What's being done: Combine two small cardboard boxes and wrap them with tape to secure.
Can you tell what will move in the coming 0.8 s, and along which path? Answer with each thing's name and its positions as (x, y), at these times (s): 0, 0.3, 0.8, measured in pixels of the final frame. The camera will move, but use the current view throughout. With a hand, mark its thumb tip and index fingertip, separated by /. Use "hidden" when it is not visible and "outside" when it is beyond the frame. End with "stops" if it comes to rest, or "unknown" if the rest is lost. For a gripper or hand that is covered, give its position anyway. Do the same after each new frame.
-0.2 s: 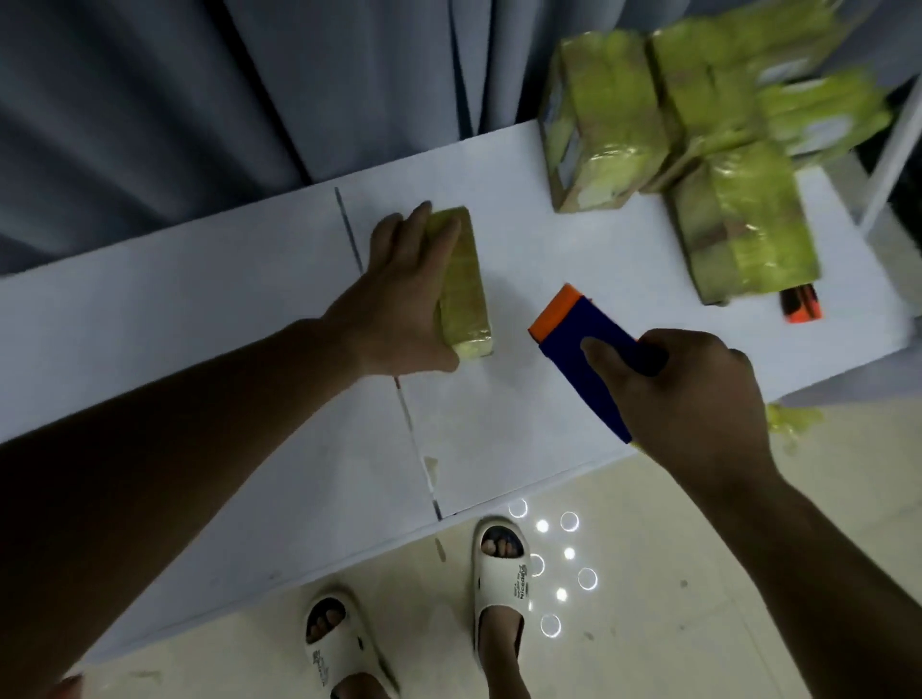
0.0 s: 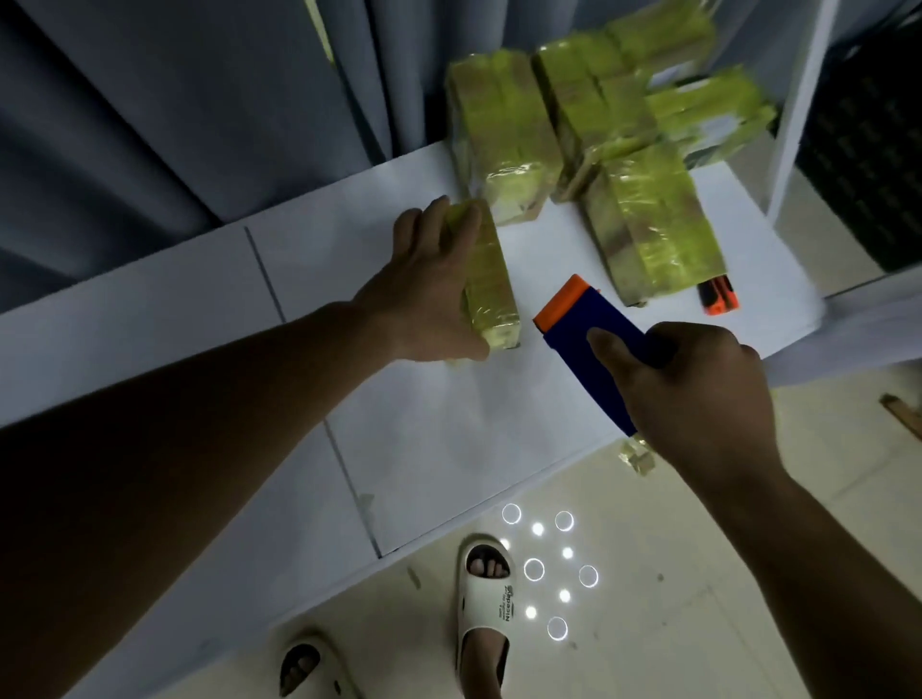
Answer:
small yellow-taped box bundle: (481, 280) (577, 261) (598, 248)
blue and orange tape dispenser: (596, 350) (702, 322) (715, 322)
left hand: (484, 354)/(479, 210) (573, 319)/(578, 194) (606, 312)/(598, 201)
right hand: (603, 331)/(658, 394) (709, 306)/(762, 366) (714, 339)/(744, 372)

